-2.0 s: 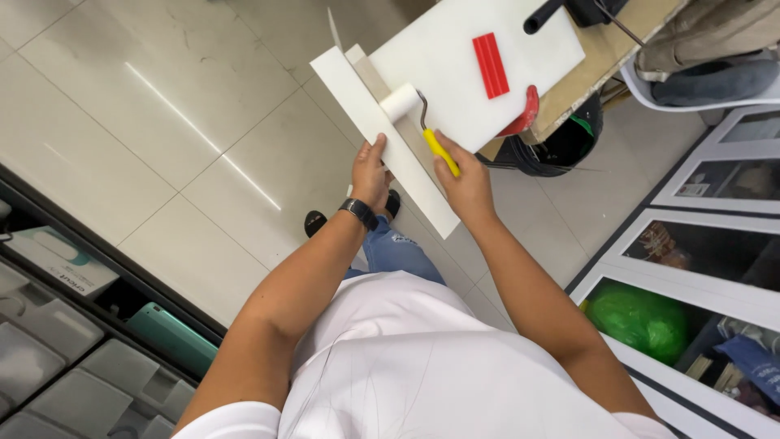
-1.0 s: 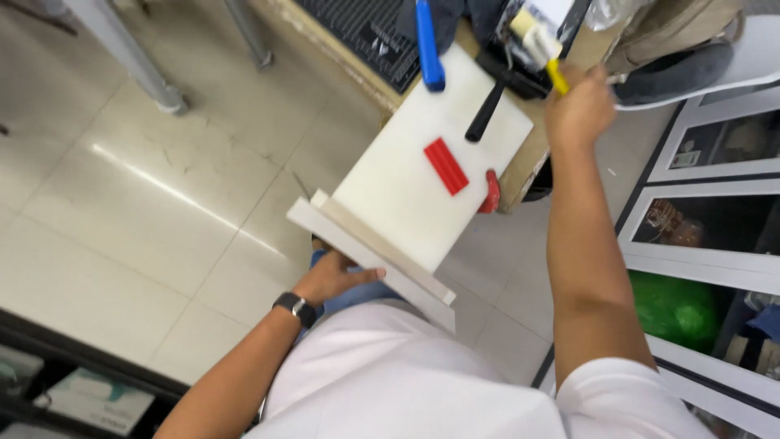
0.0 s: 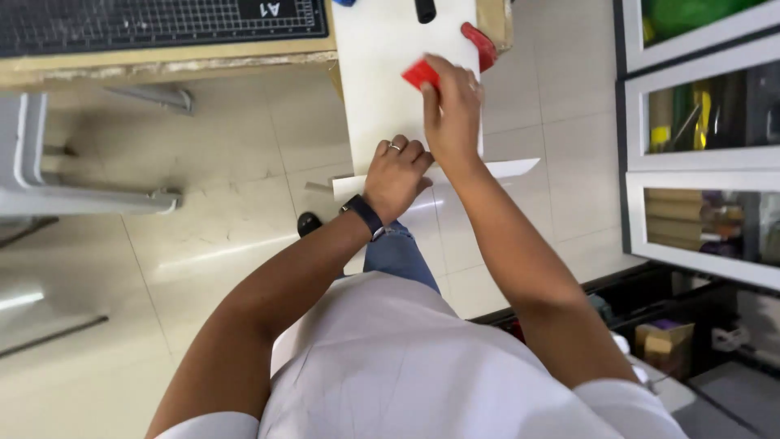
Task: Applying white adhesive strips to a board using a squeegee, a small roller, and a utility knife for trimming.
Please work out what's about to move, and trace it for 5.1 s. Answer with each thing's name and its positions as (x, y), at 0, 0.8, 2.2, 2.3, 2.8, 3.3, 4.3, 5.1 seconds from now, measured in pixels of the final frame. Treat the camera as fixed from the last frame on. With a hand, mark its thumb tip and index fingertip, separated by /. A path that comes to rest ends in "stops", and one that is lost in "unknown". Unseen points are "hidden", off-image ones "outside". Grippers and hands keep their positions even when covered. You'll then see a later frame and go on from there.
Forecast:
red squeegee: (424, 76) (443, 211) (450, 173) (507, 163) (510, 161) (422, 173) (506, 161) (489, 169)
left hand: (428, 181)/(428, 161) (430, 173)/(423, 164) (407, 193)/(434, 161) (404, 192)/(430, 161) (404, 195)/(430, 158) (406, 196)/(420, 154) (398, 196)/(396, 139) (393, 202)/(372, 135)
right hand: (425, 83)/(426, 60) (450, 180)/(431, 189) (456, 189)/(466, 159) (508, 181)/(517, 162) (511, 177)/(532, 150) (420, 192)/(441, 159) (502, 177)/(528, 151) (483, 187)/(510, 161)

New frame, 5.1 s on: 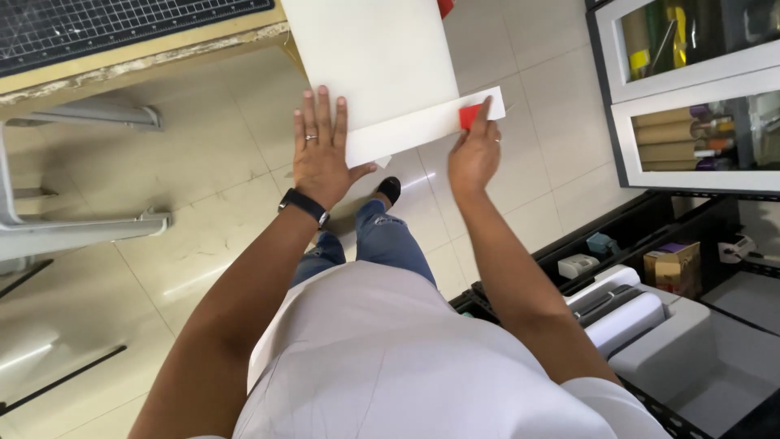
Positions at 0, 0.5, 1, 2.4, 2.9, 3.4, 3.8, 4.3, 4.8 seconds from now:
red squeegee: (470, 117) (393, 131) (342, 146) (343, 148) (329, 158) (328, 161) (335, 176) (370, 132) (408, 123)
left hand: (377, 166)/(342, 99) (332, 179)/(274, 117) (348, 169)/(296, 118) (348, 173)/(303, 123) stops
right hand: (467, 135)/(489, 101) (395, 152)/(405, 129) (351, 164)/(348, 125) (355, 168)/(348, 128) (348, 156)/(319, 152) (346, 156)/(320, 153) (353, 168)/(326, 169) (385, 135)/(365, 120) (421, 123)/(403, 111)

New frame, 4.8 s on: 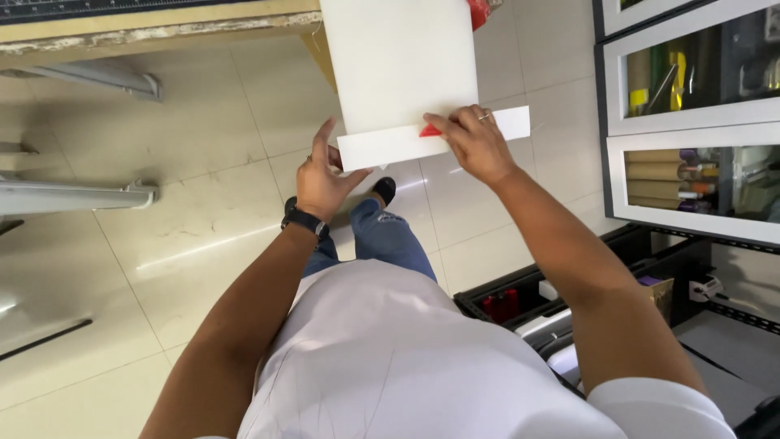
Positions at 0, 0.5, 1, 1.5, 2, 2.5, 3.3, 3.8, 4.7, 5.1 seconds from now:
long board with white strip: (435, 138) (434, 137) (434, 138) (434, 138) (430, 139) (431, 139) (431, 139) (430, 140) (432, 143) (409, 143)
red squeegee: (431, 130) (385, 140) (335, 147) (358, 149) (364, 144) (340, 145) (345, 145) (433, 138) (491, 136) (490, 127)
left hand: (367, 173)/(328, 121) (367, 172)/(322, 116) (364, 169)/(320, 115) (364, 173)/(322, 116) (361, 172)/(316, 120) (360, 171)/(317, 121) (360, 173)/(315, 121) (354, 172)/(315, 123) (362, 174)/(331, 119) (335, 181)/(296, 122)
right hand: (444, 132)/(428, 117) (398, 141)/(378, 129) (354, 145)/(327, 128) (368, 163)/(369, 132) (375, 157)/(368, 127) (359, 150)/(332, 134) (366, 148)/(340, 132) (435, 152)/(443, 128) (487, 150)/(508, 129) (478, 148)/(495, 130)

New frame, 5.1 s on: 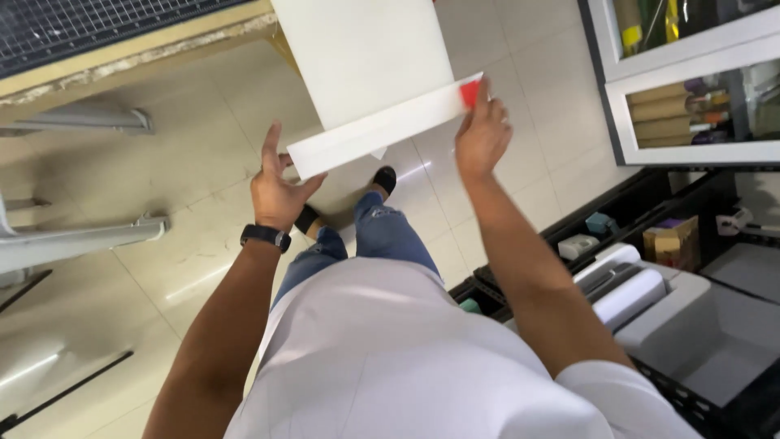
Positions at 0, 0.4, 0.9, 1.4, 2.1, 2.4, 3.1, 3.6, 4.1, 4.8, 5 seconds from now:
long board with white strip: (389, 126) (373, 134) (370, 135) (366, 133) (367, 134) (368, 137) (374, 133) (381, 131) (379, 133) stops
red squeegee: (470, 94) (430, 107) (473, 93) (467, 93) (457, 85) (462, 82) (464, 95) (471, 101) (459, 90) (403, 111) (379, 123)
left hand: (323, 177)/(272, 126) (306, 184)/(248, 131) (303, 185)/(245, 132) (302, 187)/(246, 129) (301, 183)/(255, 124) (403, 162)/(408, 127) (430, 125)/(434, 108) (433, 126)/(439, 106) (428, 128)/(430, 109) (419, 127)/(384, 100) (405, 133)/(366, 101)
right hand: (462, 118)/(476, 96) (441, 127)/(446, 106) (474, 112)/(486, 81) (476, 111)/(483, 76) (468, 102)/(460, 73) (472, 96)/(468, 69) (480, 96)/(463, 84) (487, 100)/(468, 94) (475, 85)/(456, 79) (416, 109)/(396, 99) (387, 119)/(368, 115)

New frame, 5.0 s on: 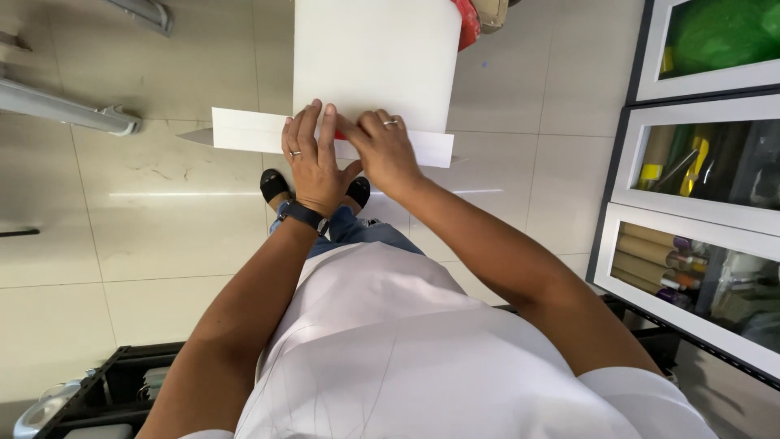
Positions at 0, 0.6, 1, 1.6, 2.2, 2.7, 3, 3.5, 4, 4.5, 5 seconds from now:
long board with white strip: (333, 138) (331, 137) (330, 137) (331, 139) (330, 139) (328, 139) (325, 137) (327, 137) (329, 139) (330, 138) (347, 146)
red squeegee: (341, 134) (433, 164) (433, 154) (425, 156) (430, 160) (431, 140) (416, 138) (326, 130) (414, 147) (419, 149) (435, 157)
left hand: (368, 157)/(330, 107) (379, 153)/(385, 150) (381, 157)/(383, 149) (385, 159)/(383, 152) (386, 159)/(382, 151) (383, 158)/(382, 150) (360, 155)/(355, 140) (358, 146)/(310, 109) (308, 155)/(245, 80) (230, 151)/(190, 54) (255, 148)/(227, 76)
right hand: (351, 135)/(333, 121) (447, 171)/(436, 155) (450, 160)/(439, 145) (442, 164)/(429, 151) (442, 167)/(433, 155) (445, 146)/(435, 131) (428, 145)/(417, 127) (351, 139)/(323, 116) (420, 160)/(426, 132) (414, 165)/(431, 143) (425, 172)/(446, 156)

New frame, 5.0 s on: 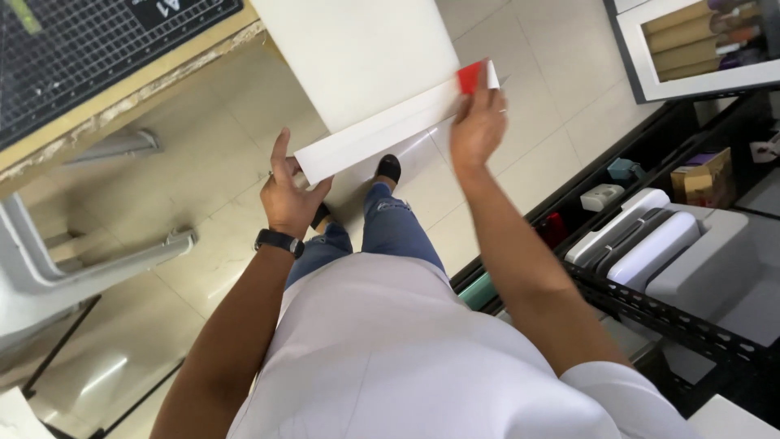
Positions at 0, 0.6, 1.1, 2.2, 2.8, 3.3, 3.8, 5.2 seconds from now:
long board with white strip: (399, 122) (423, 99) (422, 97) (416, 105) (399, 115) (392, 118) (384, 126) (378, 131)
red squeegee: (470, 79) (348, 142) (394, 107) (343, 144) (487, 65) (492, 59) (400, 111) (403, 29)
left hand: (329, 176)/(280, 133) (359, 159)/(311, 114) (356, 159)/(310, 116) (350, 167)/(305, 122) (335, 179)/(286, 135) (327, 183)/(275, 139) (317, 188)/(263, 145) (380, 144)/(386, 125)
right hand: (468, 99)/(481, 71) (363, 160)/(349, 131) (401, 134)/(405, 111) (361, 168)/(343, 144) (492, 84)/(498, 57) (497, 82)/(504, 54) (414, 137)/(407, 122) (418, 115)/(405, 124)

